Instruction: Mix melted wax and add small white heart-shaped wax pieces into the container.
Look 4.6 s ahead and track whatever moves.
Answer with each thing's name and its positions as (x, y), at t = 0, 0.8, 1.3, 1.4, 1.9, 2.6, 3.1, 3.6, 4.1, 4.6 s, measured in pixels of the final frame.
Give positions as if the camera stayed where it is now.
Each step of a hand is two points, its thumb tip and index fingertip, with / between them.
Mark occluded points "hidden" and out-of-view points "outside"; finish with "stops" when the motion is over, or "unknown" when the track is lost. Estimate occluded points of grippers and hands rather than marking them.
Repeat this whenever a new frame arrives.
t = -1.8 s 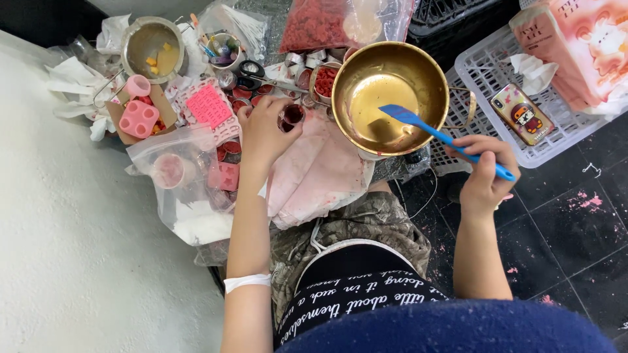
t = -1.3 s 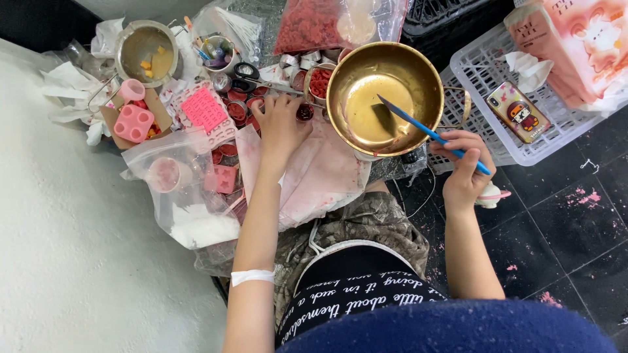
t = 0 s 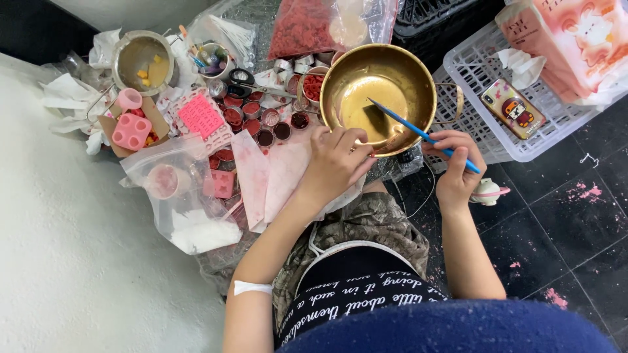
blue silicone spatula: (422, 133) (421, 135) (421, 134) (423, 133) (423, 133) (462, 130) (440, 122) (426, 118) (418, 116) (418, 116)
gold two-handled pot: (378, 101) (378, 101) (378, 101) (378, 101) (378, 101) (375, 102) (388, 104) (388, 111) stops
clear zip bag of white wax pieces: (182, 194) (182, 194) (182, 194) (182, 194) (182, 194) (182, 194) (182, 194) (182, 194) (182, 194) (215, 199)
left hand: (372, 160)/(367, 152) (374, 151)/(369, 149) (330, 123)/(324, 119) (301, 114)/(297, 112) (296, 116)/(289, 115) (345, 156)/(341, 138) (353, 161)/(365, 149) (316, 166)/(313, 155) (232, 206)/(151, 213) (224, 218)/(191, 209)
right hand: (464, 147)/(440, 143) (463, 148)/(438, 145) (464, 147)/(439, 144) (466, 147)/(440, 143) (466, 146)/(440, 142) (518, 138)/(488, 137) (491, 121)/(473, 125) (481, 128)/(503, 124) (370, 117)/(370, 116) (229, 192)/(219, 167)

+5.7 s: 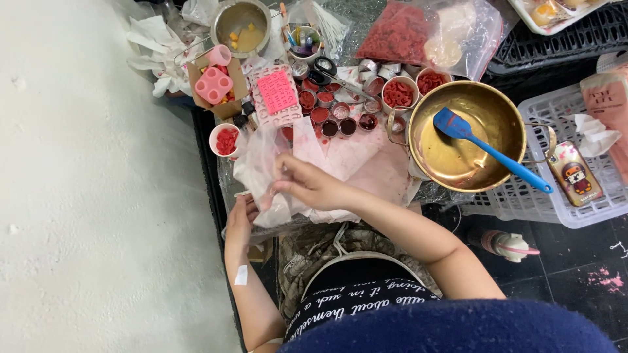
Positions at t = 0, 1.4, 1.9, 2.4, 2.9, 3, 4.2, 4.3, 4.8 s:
clear zip bag of white wax pieces: (265, 176) (434, 79) (432, 77) (429, 80) (418, 75) (419, 73) (418, 67) (418, 71) (418, 76)
left hand: (241, 197)/(257, 194) (385, 61)/(374, 30) (385, 48)/(380, 18) (389, 47)/(384, 17) (383, 47)/(378, 20) (382, 46)/(376, 20) (375, 46)/(367, 21) (375, 44)/(366, 20) (375, 50)/(367, 24)
right hand: (277, 186)/(279, 181) (496, 146)/(498, 144) (489, 141)/(492, 139) (479, 146)/(481, 146) stops

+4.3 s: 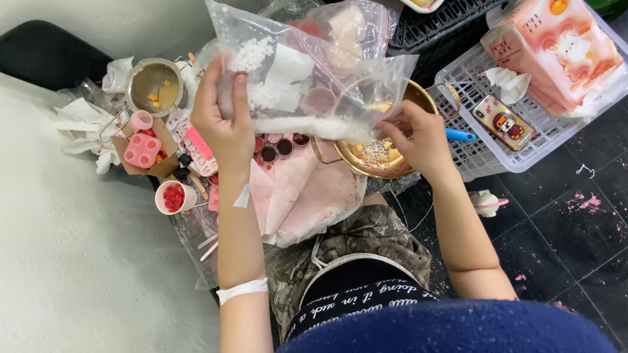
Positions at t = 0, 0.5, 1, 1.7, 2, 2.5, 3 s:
clear zip bag of white wax pieces: (304, 77) (307, 83) (308, 81) (310, 81) (309, 79) (309, 82) (289, 99)
left hand: (238, 76)/(221, 56) (242, 80)/(224, 60) (242, 81)/(225, 61) (243, 86)/(223, 66) (242, 85)/(220, 66) (240, 89)/(220, 68) (225, 106)/(221, 91)
right hand: (385, 122)/(389, 120) (388, 123)/(390, 120) (390, 120)/(394, 117) (388, 123)/(392, 121) (389, 119)/(393, 115) (390, 118)/(394, 112) (355, 91)/(362, 78)

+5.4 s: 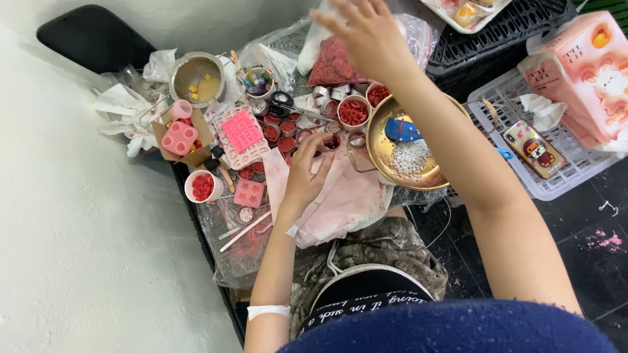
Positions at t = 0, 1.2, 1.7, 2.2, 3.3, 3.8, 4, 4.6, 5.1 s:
blue silicone spatula: (444, 140) (438, 135) (437, 140) (440, 137) (428, 132) stops
pink-stained paper towel: (332, 195) (332, 195) (332, 195) (332, 195) (316, 188) (310, 188) stops
left hand: (333, 156)/(329, 136) (361, 175)/(355, 161) (363, 175)/(356, 161) (282, 175)/(278, 165) (289, 201)/(268, 183) (279, 198)/(276, 186) (275, 198)/(260, 180) (282, 215)/(265, 188) (275, 212)/(273, 195)
right hand: (349, 37)/(320, 16) (470, 153)/(482, 135) (468, 155)/(479, 143) (474, 147)/(489, 134) (480, 150)/(519, 149) (304, 185)/(298, 161) (309, 183)/(307, 161) (326, 202)/(326, 191) (315, 192)/(306, 179)

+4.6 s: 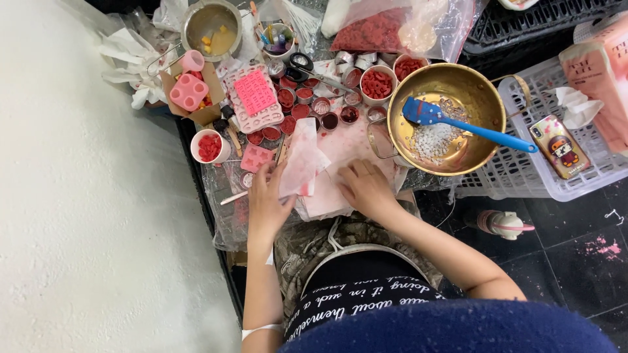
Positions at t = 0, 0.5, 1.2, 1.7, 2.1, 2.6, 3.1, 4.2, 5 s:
blue silicone spatula: (466, 126) (466, 126) (466, 126) (466, 126) (466, 126) (466, 126) (466, 126) (460, 131) (414, 142)
pink-stained paper towel: (327, 169) (328, 170) (326, 170) (334, 170) (336, 170) (342, 172) stops
thin pink plastic tool: (275, 196) (275, 196) (275, 196) (275, 196) (275, 196) (277, 185) (272, 184) (565, 130) (512, 136)
left hand: (295, 193)/(280, 162) (288, 189)/(288, 171) (280, 176)/(283, 164) (311, 184)/(304, 165) (322, 186)/(323, 168) (275, 187)/(269, 184) (264, 194)/(261, 189) (481, 149)/(488, 140) (418, 162)/(416, 152)
right hand: (342, 186)/(343, 174) (331, 174)/(324, 159) (342, 192)/(333, 183) (344, 212)/(343, 202) (336, 193)/(338, 162) (329, 189)/(322, 165) (330, 186)/(325, 163) (557, 126)/(554, 125) (508, 130)/(507, 125)

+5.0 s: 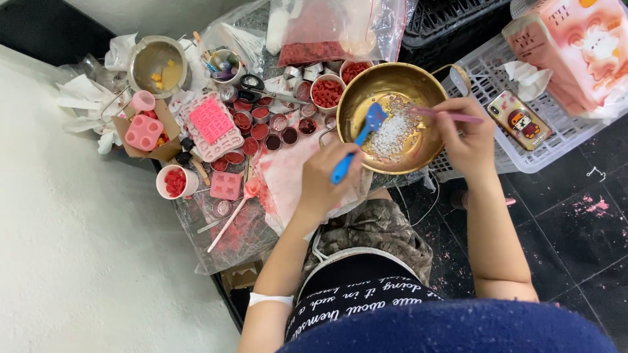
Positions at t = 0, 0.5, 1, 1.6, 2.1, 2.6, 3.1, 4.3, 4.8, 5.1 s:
blue silicone spatula: (359, 141) (339, 143) (343, 151) (342, 152) (339, 151) (342, 150) stops
thin pink plastic tool: (448, 116) (406, 132) (397, 143) (408, 143) (418, 142) (437, 125) (434, 133) (429, 135) (434, 131) (433, 131)
left hand: (364, 160)/(360, 151) (320, 158)/(330, 157) (322, 174)/(330, 178) (315, 174)/(324, 180) (313, 170)/(321, 177) (308, 169)/(315, 176) (305, 168)/(313, 176) stops
right hand: (445, 110)/(444, 105) (400, 130)/(403, 121) (390, 141)/(396, 137) (397, 140)/(405, 139) (405, 136)/(407, 133) (427, 118)/(428, 121) (428, 130)/(425, 125) (424, 133)/(421, 129) (429, 129)/(426, 127) (429, 128)/(425, 127)

